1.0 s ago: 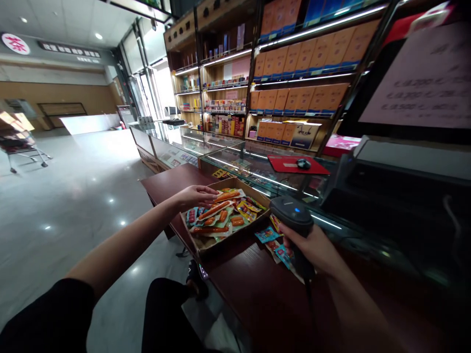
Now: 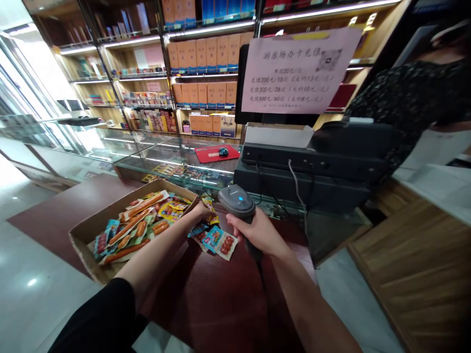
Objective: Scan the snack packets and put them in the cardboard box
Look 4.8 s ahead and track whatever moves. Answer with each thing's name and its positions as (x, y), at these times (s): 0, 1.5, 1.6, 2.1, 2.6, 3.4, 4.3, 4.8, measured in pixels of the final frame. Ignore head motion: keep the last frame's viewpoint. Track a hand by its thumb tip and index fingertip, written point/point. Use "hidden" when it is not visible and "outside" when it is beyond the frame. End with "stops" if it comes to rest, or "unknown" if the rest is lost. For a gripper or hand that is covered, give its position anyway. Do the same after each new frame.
black handheld barcode scanner: (238, 203) (140, 230) (140, 230) (163, 217) (209, 209) (183, 224) (143, 244) (135, 242)
large yellow snack packet: (208, 206) (120, 231) (121, 232) (97, 225) hidden hidden hidden hidden
light blue snack packet: (197, 230) (197, 230) (197, 230) (197, 230) (197, 230) (169, 231) (120, 224) (110, 213)
left hand: (221, 216)/(214, 206) (121, 245)/(130, 230) (121, 246)/(130, 230) (93, 226)/(102, 213) (183, 231)/(187, 222) (167, 233)/(162, 225) (108, 231)/(105, 228) (97, 219)/(100, 215)
right hand: (225, 216)/(231, 224) (118, 254)/(138, 261) (117, 255)/(137, 258) (142, 240)/(157, 243) (192, 223)/(200, 230) (165, 243)/(178, 246) (121, 265)/(141, 265) (111, 264)/(133, 262)

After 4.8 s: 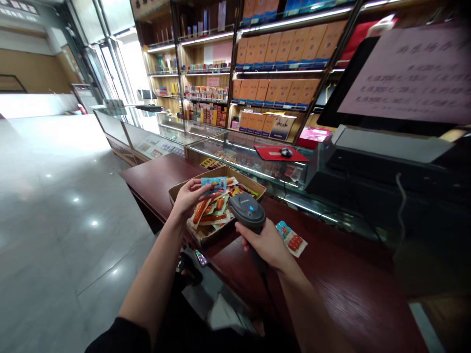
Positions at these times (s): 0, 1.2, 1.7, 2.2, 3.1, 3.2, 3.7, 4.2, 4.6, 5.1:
black handheld barcode scanner: (248, 212) (342, 239) (339, 246) (265, 241) (244, 238) (245, 237) (253, 227) (348, 253) (367, 245) (253, 205)
light blue snack packet: (283, 230) (284, 233) (277, 222) (225, 214) (215, 210) (214, 210) (212, 200) stops
small yellow sausage packet: (296, 243) (296, 243) (296, 243) (296, 243) (296, 243) (296, 243) (296, 243) (298, 242) (289, 229) (212, 191)
left hand: (213, 185)/(206, 184) (283, 229)/(280, 219) (280, 229)/(276, 227) (231, 217)/(222, 208) (214, 214)/(206, 208) (212, 211)/(204, 206) (209, 187)/(203, 179) (307, 249)/(306, 235) (294, 235)/(297, 235) (219, 194)/(212, 194)
right hand: (234, 222)/(241, 227) (323, 242)/(321, 253) (322, 250)/(319, 258) (250, 253)/(258, 256) (228, 252)/(235, 250) (229, 252)/(236, 248) (238, 239)/(246, 242) (328, 256)/(329, 268) (347, 249)/(352, 261) (245, 219)/(250, 221)

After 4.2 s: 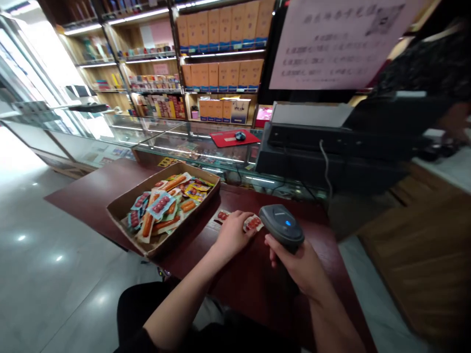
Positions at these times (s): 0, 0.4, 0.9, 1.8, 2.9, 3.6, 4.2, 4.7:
black handheld barcode scanner: (282, 227) (294, 215) (186, 204) (201, 193) (274, 202) (200, 197) (158, 214) (174, 204)
small yellow sausage packet: (252, 224) (245, 212) (150, 197) (154, 190) (155, 237) stops
small yellow sausage packet: (222, 217) hidden hidden hidden (232, 222) (160, 199) (110, 206) (136, 200)
left hand: (257, 229)/(255, 216) (245, 218)/(249, 218) (147, 200)/(145, 201) (145, 189)/(146, 190) (232, 234)/(231, 224) (162, 204)/(159, 199) (112, 210)/(107, 204) (147, 198)/(143, 188)
right hand: (265, 236)/(270, 245) (278, 224)/(286, 233) (175, 224)/(186, 222) (188, 213)/(199, 212) (260, 214)/(266, 220) (186, 215)/(198, 216) (142, 237)/(158, 234) (159, 228)/(167, 210)

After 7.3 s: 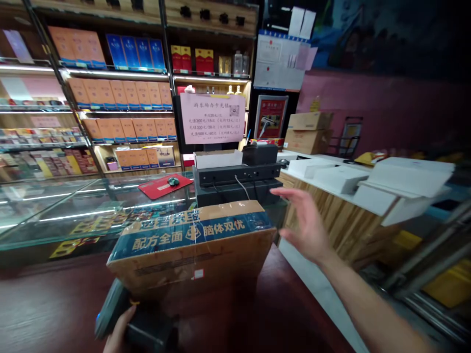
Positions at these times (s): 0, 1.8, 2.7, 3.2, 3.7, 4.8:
black handheld barcode scanner: hidden (113, 310) outside hidden hidden hidden
shallow cardboard box: (193, 250) (220, 204) outside outside outside (57, 338)
right hand: (261, 230)/(264, 194) (264, 221)/(253, 221) outside/(100, 310) outside outside outside

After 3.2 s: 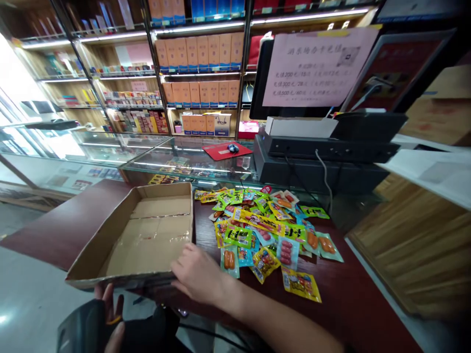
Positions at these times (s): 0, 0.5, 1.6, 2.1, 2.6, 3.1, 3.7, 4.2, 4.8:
black handheld barcode scanner: hidden hidden hidden (147, 340) (250, 238) (249, 218) (240, 228) (239, 218) (222, 225)
shallow cardboard box: (144, 238) (157, 235) (172, 226) (184, 225) stops
small green sausage packet: (230, 260) (230, 260) (230, 260) (230, 260) (230, 260) (207, 242) (182, 222) (176, 215) (162, 214)
right hand: (164, 296)/(174, 278) (181, 294)/(177, 265) (178, 277)/(180, 276) outside/(177, 294) (252, 264)/(244, 248) (250, 242)/(246, 241) (237, 252)/(241, 248) (235, 239)/(247, 244) (218, 249)/(221, 248)

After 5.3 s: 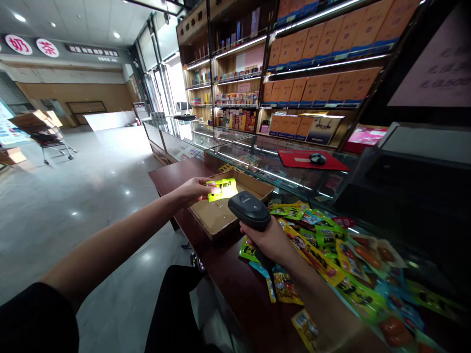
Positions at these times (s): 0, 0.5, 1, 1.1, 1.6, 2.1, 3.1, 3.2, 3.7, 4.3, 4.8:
black handheld barcode scanner: (249, 211) (274, 205) (319, 200) (320, 200) (295, 201) (253, 202) (255, 200) (255, 200) (269, 203) (300, 204) (287, 206)
small green sausage packet: (222, 189) (232, 213) stops
yellow snack packet: (255, 233) (255, 233) (255, 233) (256, 234) (259, 207) (215, 183) (220, 186) (221, 187) (226, 215) stops
left hand: (222, 191)/(218, 185) (221, 184)/(219, 179) (263, 235)/(269, 224) (260, 240)/(266, 229) (256, 209)/(254, 206) (217, 180)/(208, 176) (221, 186)/(211, 180) (221, 186)/(210, 180) (228, 184)/(223, 181) (259, 259)/(265, 244) (257, 251)/(256, 240)
right hand: (239, 223)/(243, 231) (260, 216)/(261, 223) (300, 212)/(300, 220) (301, 214)/(303, 221) (279, 215)/(284, 223) (242, 214)/(249, 221) (243, 213)/(252, 221) (244, 212)/(251, 219) (256, 215)/(262, 221) (284, 218)/(293, 232) (273, 220)/(281, 230)

